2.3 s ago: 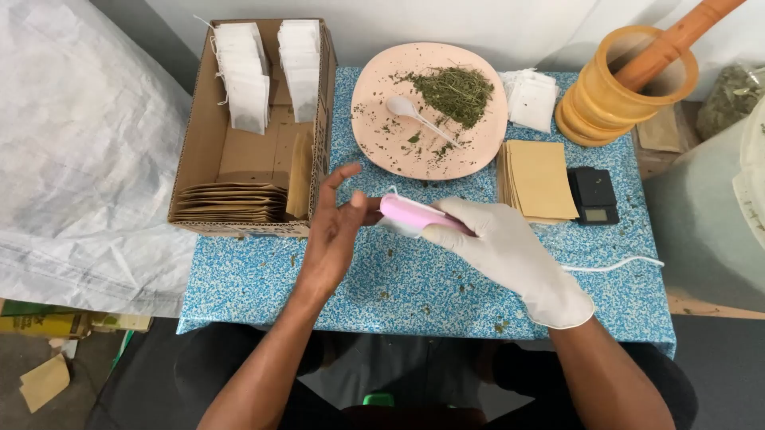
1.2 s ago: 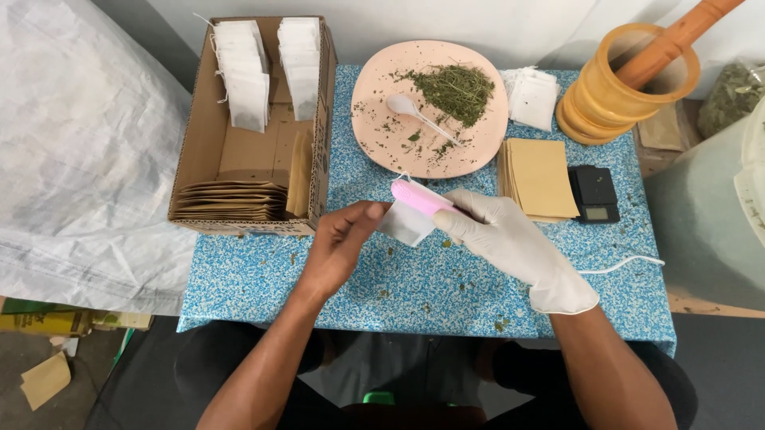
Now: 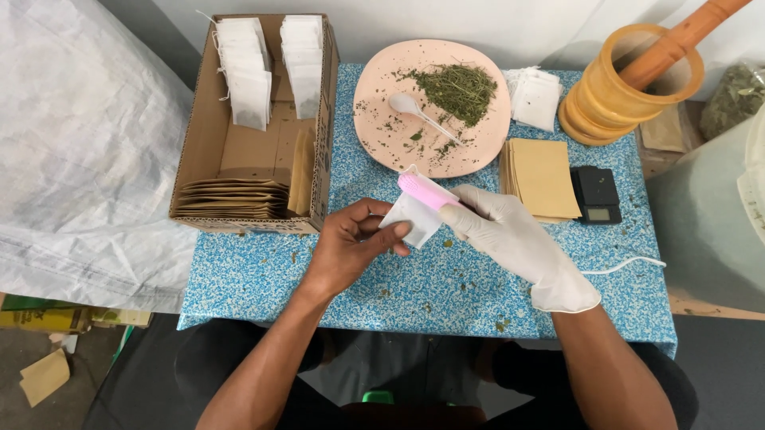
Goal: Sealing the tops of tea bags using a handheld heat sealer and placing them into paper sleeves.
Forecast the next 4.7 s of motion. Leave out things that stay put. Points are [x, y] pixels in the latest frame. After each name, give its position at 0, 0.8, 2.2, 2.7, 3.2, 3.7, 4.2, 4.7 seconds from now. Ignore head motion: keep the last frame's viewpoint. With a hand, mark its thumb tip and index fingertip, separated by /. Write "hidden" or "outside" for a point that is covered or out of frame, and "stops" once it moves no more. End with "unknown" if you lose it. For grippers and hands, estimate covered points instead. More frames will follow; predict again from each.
pink handheld heat sealer: [443, 203] [443, 204] [442, 205] [441, 206] [439, 208] [440, 207] [434, 214] [433, 217]
white tea bag: [415, 216] [417, 216] [418, 218] [416, 222] [412, 225] [411, 223] [407, 228] [407, 233]
left hand: [408, 231]/[408, 216] [397, 222]/[397, 215] [392, 216]/[398, 215] [400, 220]/[404, 214] [402, 224]/[394, 218] [386, 212]/[397, 218] [401, 224]/[407, 226] [400, 225]/[407, 229]
right hand: [436, 205]/[435, 223] [434, 205]/[432, 219] [433, 203]/[432, 213] [431, 208]/[428, 212] [429, 217]/[427, 214] [432, 215]/[431, 214] [424, 222]/[424, 216] [424, 226]/[425, 218]

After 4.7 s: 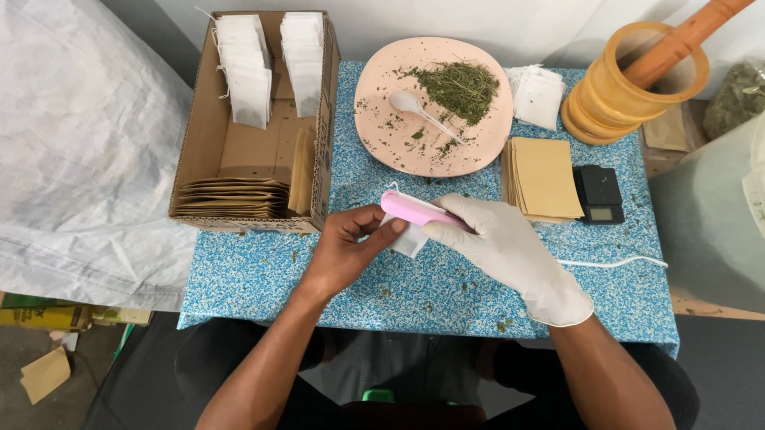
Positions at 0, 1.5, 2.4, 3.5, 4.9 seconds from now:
pink handheld heat sealer: [434, 217] [466, 199] [440, 226] [451, 232] [451, 232]
white tea bag: [408, 233] [384, 203] [386, 205] [384, 204] [389, 210]
left hand: [400, 225]/[407, 229] [374, 199]/[384, 200] [376, 201]/[386, 202] [373, 200]/[383, 201] [380, 205]/[387, 208]
right hand: [425, 226]/[426, 218] [444, 208]/[461, 180] [424, 235]/[434, 202] [481, 190]/[487, 165] [501, 194]/[550, 163]

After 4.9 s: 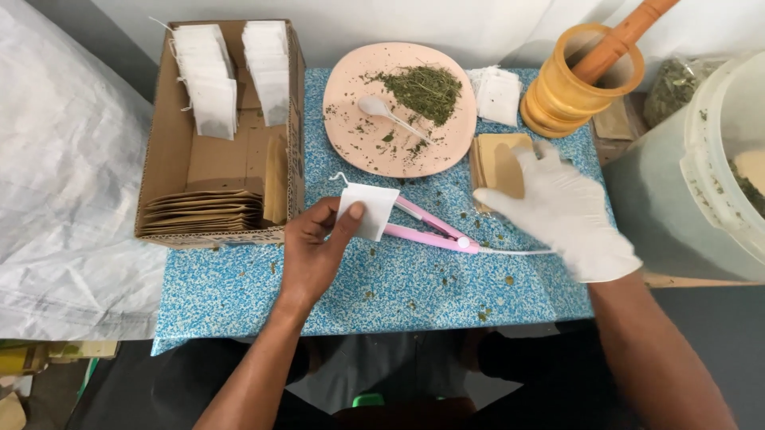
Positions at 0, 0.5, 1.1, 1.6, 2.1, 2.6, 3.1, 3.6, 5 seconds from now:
white tea bag: [367, 211] [366, 210] [365, 211] [363, 209] [371, 215] [386, 226] [394, 236] stops
brown paper sleeve: [506, 167] [506, 167] [514, 175] [556, 156] [532, 130] [426, 182] [389, 216] [373, 246] [370, 248]
left hand: [359, 208]/[365, 210] [358, 207]/[364, 208] [355, 210]/[362, 206] [354, 209]/[362, 206] [361, 215]/[369, 212] [375, 230]/[386, 221] [385, 236]/[394, 220] [388, 238]/[397, 229] [391, 243]/[402, 217]
right hand: [472, 189]/[515, 157] [511, 214]/[511, 190] [523, 205]/[524, 202] [583, 157]/[576, 148] [590, 144]/[569, 126] [482, 176]/[464, 172] [438, 206]/[422, 204] [416, 222]/[398, 221] [405, 228]/[384, 195]

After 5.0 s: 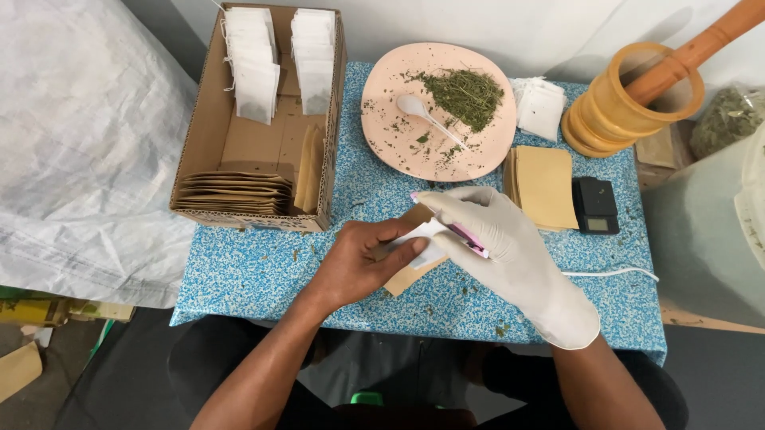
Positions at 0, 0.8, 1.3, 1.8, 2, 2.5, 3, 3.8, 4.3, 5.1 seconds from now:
white tea bag: [423, 242] [422, 240] [466, 210] [461, 217] [446, 258] [445, 267] [442, 287] hidden hidden hidden
brown paper sleeve: [411, 252] [408, 250] [407, 246] [413, 246] [414, 242] [418, 251] [406, 275] [417, 270] [423, 282] [435, 255]
left hand: [421, 248]/[433, 222] [416, 242]/[429, 227] [414, 233]/[423, 248] [416, 248]/[398, 266] [426, 254]/[407, 274] [429, 253]/[411, 257] [415, 242]/[409, 253] [405, 252]/[401, 262] [425, 271]/[417, 280] [432, 291]/[454, 223]
right hand: [437, 234]/[420, 198] [447, 241]/[427, 249] [508, 213]/[481, 214] [453, 236]/[453, 228] [440, 234]/[434, 230] [434, 245]/[422, 250] [407, 258]/[421, 277] [424, 255]/[428, 261] [420, 271]/[410, 272] [448, 251]/[422, 243]

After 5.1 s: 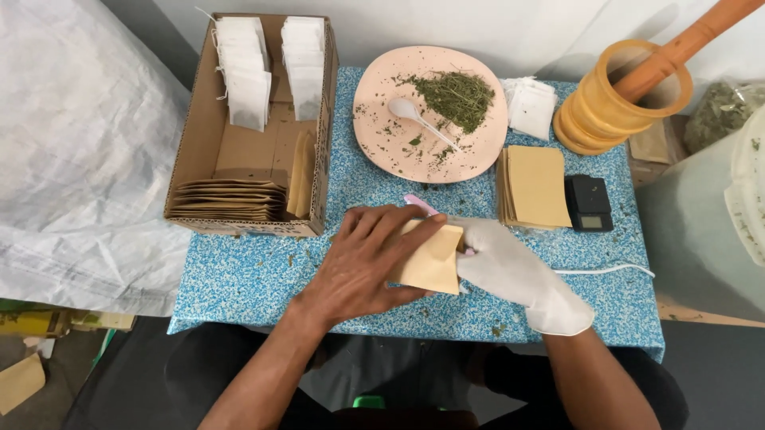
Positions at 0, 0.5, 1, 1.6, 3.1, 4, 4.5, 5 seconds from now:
white tea bag: hidden hidden hidden [480, 210] [457, 203] [435, 210] [434, 214] [430, 214]
brown paper sleeve: [428, 256] [430, 266] [429, 274] [420, 246] [414, 233] [412, 226] stops
left hand: [426, 291]/[444, 223] [429, 289]/[447, 233] [425, 290]/[445, 234] [414, 271]/[413, 211] [436, 272]/[399, 206] [429, 255]/[388, 199] [414, 248]/[392, 199] [411, 241]/[390, 200]
right hand: [441, 251]/[415, 244] [431, 271]/[412, 247] [431, 272]/[413, 248] [465, 222]/[458, 194] [450, 228]/[451, 202] [438, 219]/[434, 196] [433, 222]/[431, 214] [441, 216]/[432, 210]

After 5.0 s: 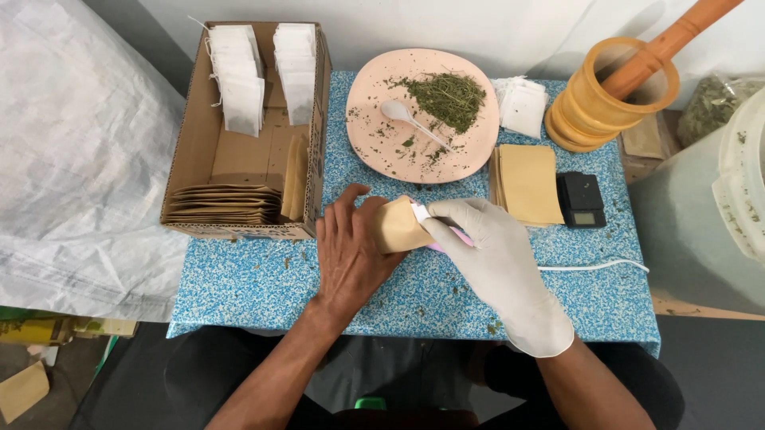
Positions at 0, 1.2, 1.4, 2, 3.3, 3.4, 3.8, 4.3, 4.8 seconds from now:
brown paper sleeve: [400, 226] [399, 260] [387, 278] [393, 276] [404, 266] [407, 268] [408, 257] [403, 262] [404, 263]
left hand: [405, 242]/[381, 201] [410, 296]/[422, 241] [406, 289]/[432, 249] [402, 297]/[429, 248] [378, 272]/[422, 236] [383, 274]/[424, 235] [380, 261]/[414, 220] [378, 265]/[412, 231] [396, 271]/[419, 241]
right hand: [431, 216]/[423, 211] [420, 263]/[404, 266] [408, 277]/[398, 283] [408, 285]/[406, 284] [429, 278]/[407, 275] [422, 278]/[418, 273] [430, 272]/[429, 274] [419, 277]/[414, 267] [421, 276]/[405, 201]

